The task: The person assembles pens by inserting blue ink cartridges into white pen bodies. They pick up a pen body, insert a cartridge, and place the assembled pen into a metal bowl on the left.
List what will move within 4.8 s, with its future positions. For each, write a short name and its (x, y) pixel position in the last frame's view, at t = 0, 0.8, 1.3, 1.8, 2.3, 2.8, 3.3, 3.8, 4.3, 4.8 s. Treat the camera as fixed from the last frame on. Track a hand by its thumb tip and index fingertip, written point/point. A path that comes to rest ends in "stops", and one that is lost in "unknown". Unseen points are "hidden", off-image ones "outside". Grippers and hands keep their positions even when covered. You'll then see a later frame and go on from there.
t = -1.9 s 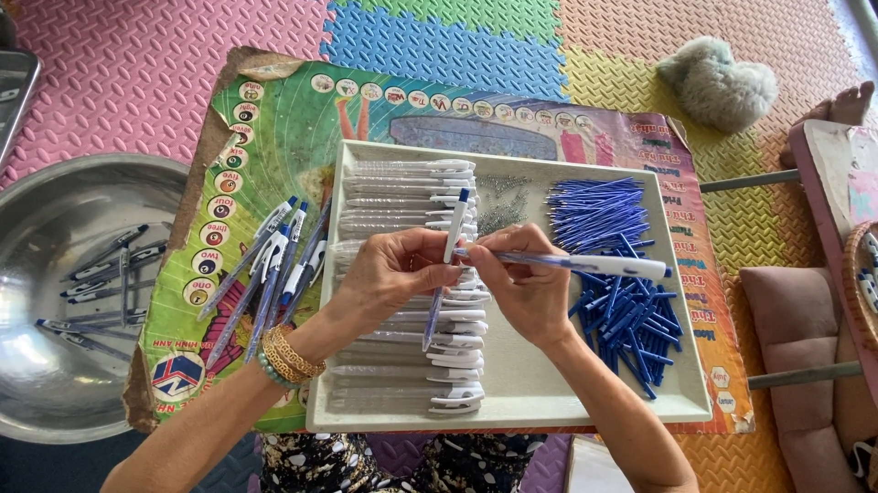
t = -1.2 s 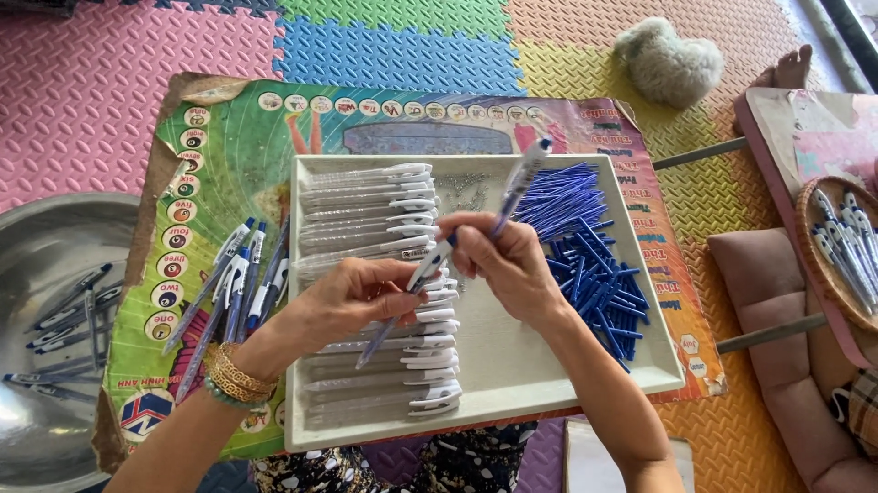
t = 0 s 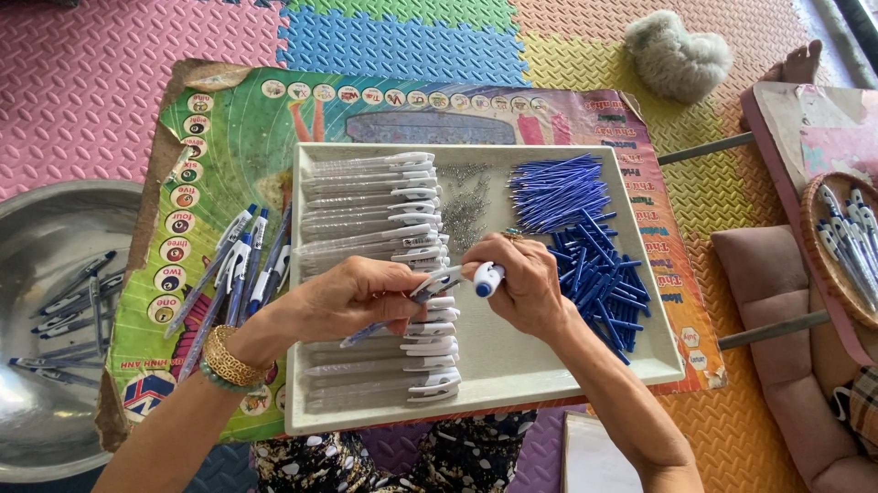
blue and white pen: (491, 274) (493, 240) (488, 217) (641, 221) (592, 227) (587, 211) (614, 200) (663, 173) (663, 178) (635, 190)
blue and white pen: (402, 304) (398, 272) (401, 262) (389, 261) (426, 269) (416, 209) (372, 270) stops
thin blue ink cartridge: hidden hidden hidden (487, 236) (525, 249) (534, 219) (524, 235) hidden hidden hidden
left hand: (415, 310)/(445, 290) (417, 274)/(435, 257) (405, 264)/(431, 248) (395, 264)/(413, 252) (438, 269)/(456, 259) (440, 221)/(450, 227) (406, 286)/(411, 264) (471, 243)/(477, 236) (262, 226)/(251, 196) (213, 269)/(216, 246)
right hand: (466, 264)/(464, 261) (469, 242)/(476, 250) (471, 232)/(483, 258) (617, 236)/(616, 271) (562, 236)/(540, 232) (567, 205)/(551, 215) (581, 211)/(556, 220) (633, 180)/(616, 190) (645, 178)/(642, 169) (644, 168)/(602, 188)

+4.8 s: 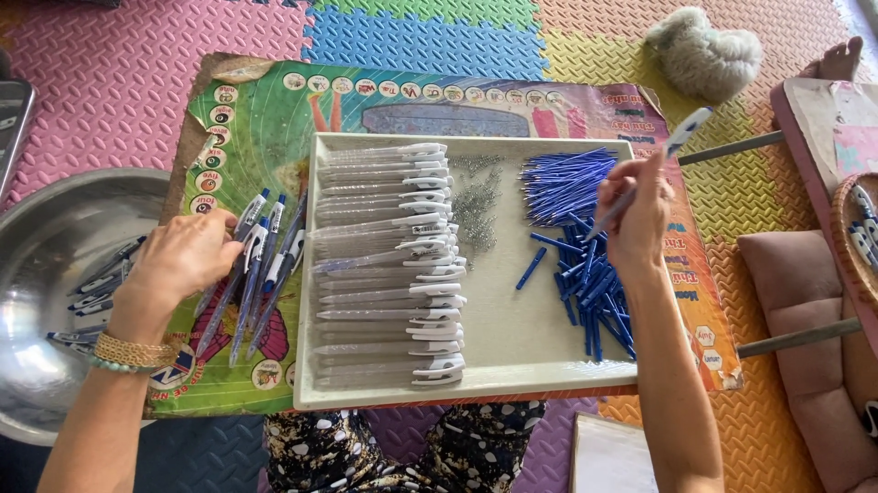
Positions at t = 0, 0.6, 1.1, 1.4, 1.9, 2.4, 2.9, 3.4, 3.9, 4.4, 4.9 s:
blue and white pen: (645, 178) (546, 197) (545, 230) (543, 232) (514, 298) (534, 180) (673, 146) (646, 213) (550, 192) (583, 181) (596, 182)
blue and white pen: (232, 251) (386, 203) (430, 232) (429, 234) (428, 241) (434, 273) (426, 319) (437, 249) (443, 179) (384, 161) (390, 251)
blue pen plunger: hidden (396, 127) (450, 167) (449, 171) (446, 167) (481, 213) (595, 175) hidden hidden hidden hidden
left hand: (230, 249)/(233, 228) (395, 222)/(399, 185) (445, 253)/(448, 207) (448, 249)/(448, 213) (448, 248)/(443, 225) (451, 282)/(464, 240) (444, 320)/(477, 249) (456, 253)/(469, 238) (445, 196)/(465, 203) (391, 186)/(412, 194) (399, 279)/(408, 265)
right hand: (655, 156)/(611, 176) (491, 211)/(501, 195) (475, 218)/(484, 219) (477, 218)/(485, 220) (453, 248)/(462, 248) (489, 211)/(469, 206) (639, 146)/(616, 159) (604, 217)/(581, 219) (517, 202)/(499, 205) (554, 197)/(546, 195) (565, 188)/(553, 193)

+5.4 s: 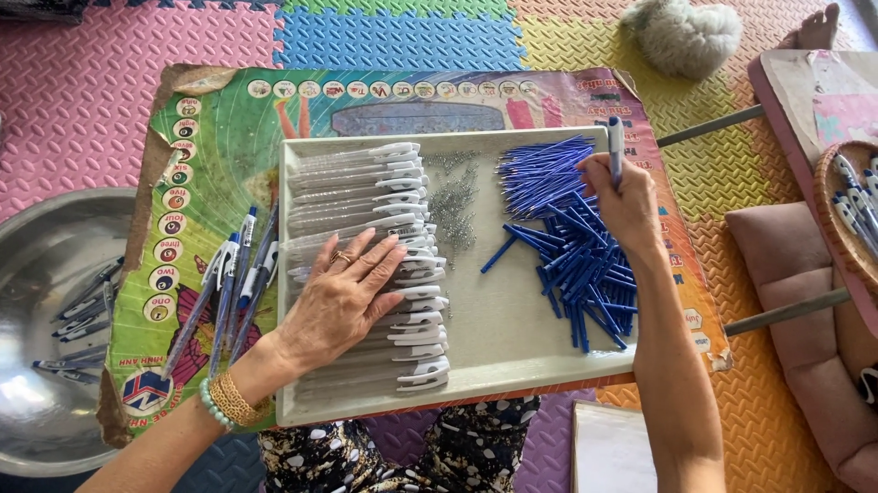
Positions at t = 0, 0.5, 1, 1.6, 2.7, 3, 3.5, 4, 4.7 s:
blue and white pen: (615, 157) (612, 163) (606, 166) (612, 171) (606, 172) (609, 171) (591, 148) (541, 202) (535, 201)
blue and white pen: (199, 307) (199, 307) (199, 307) (199, 307) (194, 295) (174, 293) (353, 231) (389, 251) (390, 259)
blue pen plunger: hidden hidden hidden hidden hidden (208, 226) (352, 135) (397, 171) (400, 183)
left hand: (403, 297)/(405, 251) (372, 291)/(363, 237) (305, 273)/(290, 220) (349, 277)/(326, 216) (193, 289)/(194, 283) (186, 290)/(189, 286) (369, 234)/(375, 187) (397, 248)/(412, 218) (401, 256)/(412, 226)
right hand: (589, 166)/(576, 169) (596, 166)/(593, 145) (580, 165)/(576, 148) (581, 173)/(576, 157) (576, 177)/(569, 162) (577, 173)/(568, 161) (564, 124)/(513, 150) (472, 211)/(471, 201) (482, 202)/(479, 207)

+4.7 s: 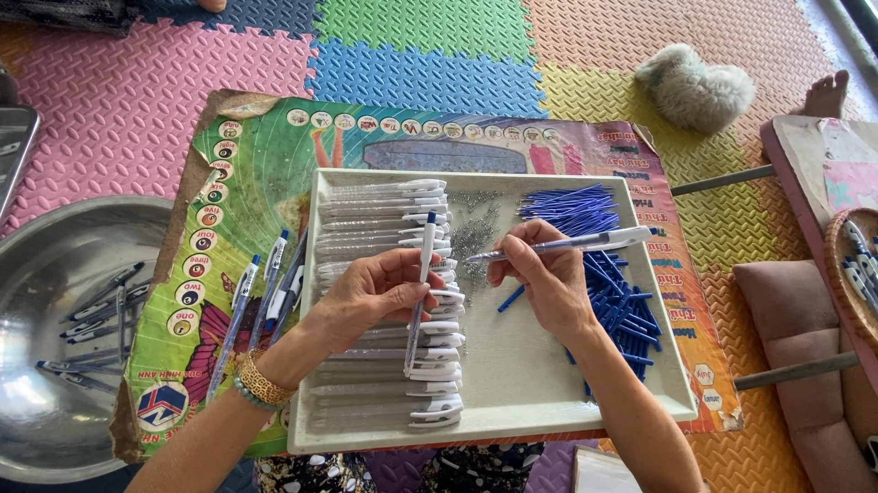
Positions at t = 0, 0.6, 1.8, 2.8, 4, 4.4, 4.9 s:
blue and white pen: (560, 245) (561, 247) (535, 271) (588, 287) (596, 176) (632, 232) (543, 232)
blue and white pen: (420, 292) (421, 293) (422, 301) (427, 314) (418, 373) (424, 359) (453, 257)
blue pen plunger: (431, 218) (432, 220) (433, 225) (451, 238) hidden hidden hidden
left hand: (427, 288)/(438, 259) (427, 289)/(438, 258) (429, 296)/(449, 261) (438, 315)/(454, 279) (432, 359)/(467, 291) (440, 359)/(470, 312) (486, 251)/(475, 266)
right hand: (509, 243)/(504, 247) (506, 244)/(500, 249) (453, 273)/(467, 268) (503, 258)/(486, 270) (585, 191)/(586, 202) (599, 236)/(611, 236) (515, 230)/(488, 245)

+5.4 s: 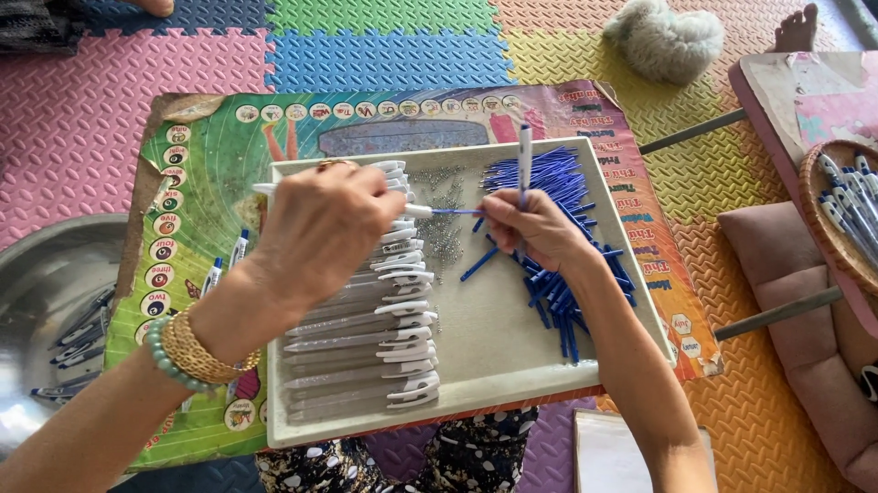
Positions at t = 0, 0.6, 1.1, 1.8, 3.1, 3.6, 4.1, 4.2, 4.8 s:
blue and white pen: (524, 181) (533, 177) (531, 178) (585, 175) (441, 260) (473, 233) (437, 234) (435, 234) (505, 212)
blue and white pen: (343, 200) (337, 265) hidden hidden hidden hidden hidden hidden hidden
blue and white pen: (197, 327) (197, 327) (197, 327) (197, 327) (205, 333) (203, 349) (311, 281) (333, 281) (373, 269)
blue pen plunger: hidden hidden hidden hidden hidden hidden hidden (385, 214) (404, 196)
thin blue ink cartridge: (460, 211) (479, 209) (484, 203) hidden hidden hidden hidden hidden hidden
left hand: (361, 214)/(380, 217) (353, 262)/(360, 255) (393, 212)/(403, 216) (374, 277)/(382, 247) (226, 305)/(207, 262) (211, 324)/(212, 270) (346, 260)/(365, 227) (367, 258)/(382, 226) (395, 272)/(404, 239)
right hand: (486, 199)/(487, 221) (508, 197)/(507, 217) (513, 188)/(511, 201) (571, 178)/(577, 185) (441, 262)/(412, 239) (445, 238)/(430, 226) (386, 232)/(375, 202) (377, 230)/(367, 212) (451, 179)/(422, 204)

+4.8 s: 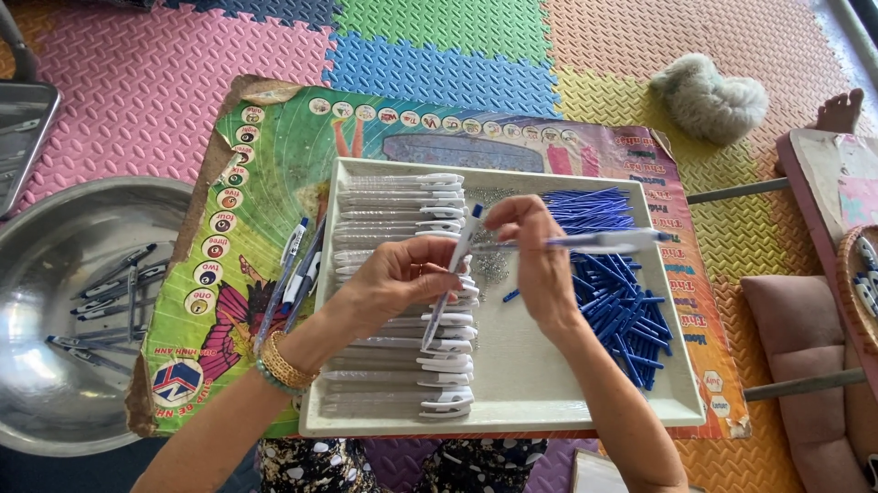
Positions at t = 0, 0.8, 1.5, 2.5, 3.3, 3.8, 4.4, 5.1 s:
blue and white pen: (576, 242) (557, 257) (492, 352) (513, 195) (518, 238) (709, 190) (591, 232) (609, 207)
blue and white pen: (451, 277) (439, 274) (433, 271) (441, 322) (435, 328) (424, 322) (463, 272) (439, 215)
blue pen plunger: (477, 211) (453, 200) (449, 197) hidden hidden (639, 249) hidden hidden
thin blue ink cartridge: hidden hidden hidden hidden hidden (509, 265) (529, 247) (547, 233)
left hand: (458, 282)/(468, 252) (449, 275)/(459, 244) (453, 267)/(457, 239) (453, 317)/(473, 277) (446, 326)/(472, 286) (432, 322)/(464, 284) (462, 275)/(489, 262) (425, 216)/(452, 223)
right hand: (530, 202)/(492, 221) (461, 257)/(472, 248) (446, 280)/(443, 280) (488, 240)/(483, 261) (494, 254)/(513, 284) (668, 217)/(655, 270) (571, 260)/(544, 253) (584, 228)/(580, 235)

